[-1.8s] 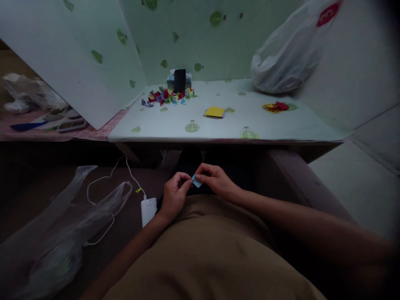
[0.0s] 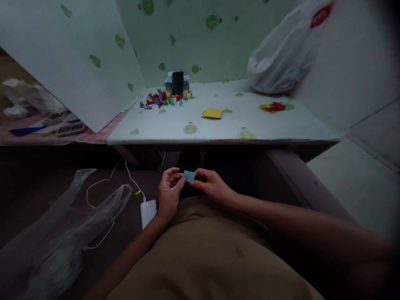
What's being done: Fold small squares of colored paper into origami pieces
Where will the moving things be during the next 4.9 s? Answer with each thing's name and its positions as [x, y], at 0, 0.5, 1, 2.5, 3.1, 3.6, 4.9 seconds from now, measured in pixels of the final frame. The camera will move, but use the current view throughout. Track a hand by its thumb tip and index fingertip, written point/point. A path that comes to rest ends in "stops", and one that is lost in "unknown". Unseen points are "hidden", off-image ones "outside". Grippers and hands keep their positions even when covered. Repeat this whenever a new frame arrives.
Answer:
light blue origami paper: [189, 176] [189, 178] [190, 178] [191, 181] stops
left hand: [185, 178]/[178, 171] [189, 179]/[189, 180] [190, 181]/[188, 180] [190, 180]/[187, 177] [190, 181]/[189, 181] [191, 182]/[188, 182] [198, 185]/[194, 188]

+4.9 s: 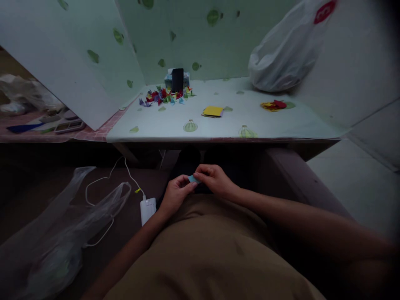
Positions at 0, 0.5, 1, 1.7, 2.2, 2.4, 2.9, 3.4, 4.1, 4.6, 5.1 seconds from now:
left hand: [197, 183]/[194, 186] [196, 181]/[191, 188] [192, 178]/[191, 183] [190, 179]/[192, 181] [189, 179]/[191, 184] [189, 179]/[189, 180] [191, 182]/[186, 179] [190, 183]/[190, 182] [193, 181]/[192, 187] [194, 183]/[191, 191] [194, 179]/[191, 187]

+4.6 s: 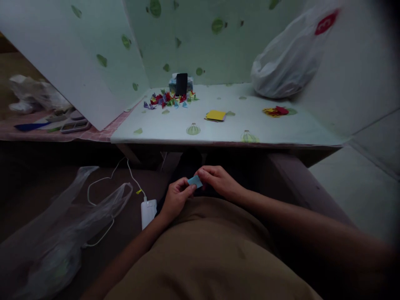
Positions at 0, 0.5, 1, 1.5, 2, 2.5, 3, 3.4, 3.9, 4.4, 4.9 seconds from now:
light blue origami paper: [195, 182] [197, 178] [194, 173] [199, 164] [209, 156] [217, 156] [211, 159] [210, 159] [209, 161] [210, 165] [209, 167]
left hand: [196, 186]/[192, 193] [196, 182]/[193, 190] [192, 172]/[191, 181] [200, 163]/[200, 169] [210, 155]/[208, 158] [219, 161]/[212, 152] [211, 163]/[206, 154] [210, 164]/[204, 154] [211, 165]/[205, 153] [208, 163]/[207, 164] [207, 163]/[207, 165]
right hand: [197, 174]/[197, 183] [197, 175]/[201, 181] [196, 175]/[201, 179] [198, 165]/[204, 171] [215, 159]/[220, 157] [222, 157]/[225, 158] [217, 163]/[218, 158] [214, 166]/[215, 163] [214, 169]/[213, 164] [214, 170]/[213, 167] [214, 171]/[212, 168]

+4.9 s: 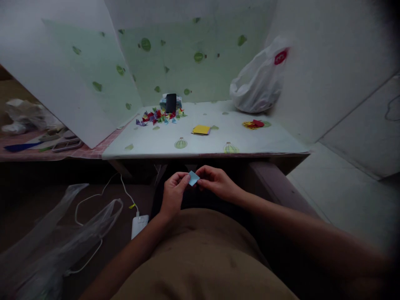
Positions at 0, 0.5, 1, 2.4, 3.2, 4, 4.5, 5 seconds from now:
left hand: [191, 175]/[192, 177] [190, 176]/[191, 177] [191, 177]/[192, 181] [196, 181]/[195, 180] stops

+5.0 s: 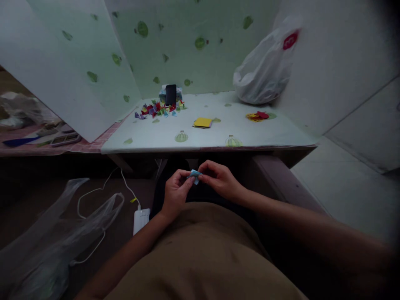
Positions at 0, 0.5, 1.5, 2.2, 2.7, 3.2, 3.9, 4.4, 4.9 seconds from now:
light blue origami paper: [195, 176] [195, 178] [195, 178] [202, 185] [200, 172] [195, 177] [195, 174] stops
left hand: [195, 177]/[194, 177] [192, 176]/[192, 176] [193, 176]/[192, 178] [199, 181]/[200, 182] [190, 175]/[191, 168] [194, 178]/[193, 177] [193, 179]/[194, 173] [193, 177]/[192, 176] [192, 177]/[192, 177]
right hand: [197, 177]/[199, 175] [197, 178]/[199, 177] [199, 174]/[202, 177] [200, 174]/[204, 182] [201, 170]/[205, 176] [196, 178]/[199, 176] [199, 177]/[200, 178] [195, 178]/[198, 178] [197, 177]/[198, 171]

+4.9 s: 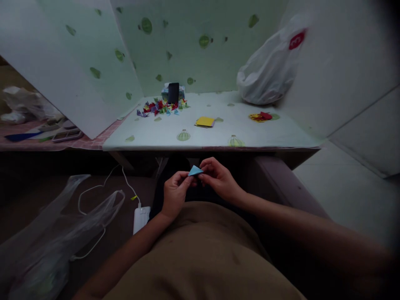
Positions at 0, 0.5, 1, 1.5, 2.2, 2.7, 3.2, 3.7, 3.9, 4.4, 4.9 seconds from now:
light blue origami paper: [195, 171] [196, 174] [196, 177] [197, 180] [196, 183] [195, 182] [196, 177] [198, 177] [197, 174] [193, 168] [194, 174]
left hand: [193, 176]/[193, 176] [193, 178]/[191, 174] [193, 178]/[193, 179] [194, 179]/[191, 177] [195, 177]/[194, 184] [194, 175]/[193, 183] [196, 172]/[197, 178] [198, 173]/[198, 183] [195, 168]/[197, 177] [197, 169]/[197, 176] [194, 173]/[194, 181]
right hand: [198, 176]/[200, 170] [199, 177]/[199, 179] [199, 178]/[201, 180] [198, 177]/[202, 178] [197, 179]/[202, 185] [197, 176]/[201, 186] [199, 175]/[203, 184] [197, 170]/[203, 178] [196, 169]/[201, 176] [195, 166]/[201, 173] [194, 175]/[201, 178]

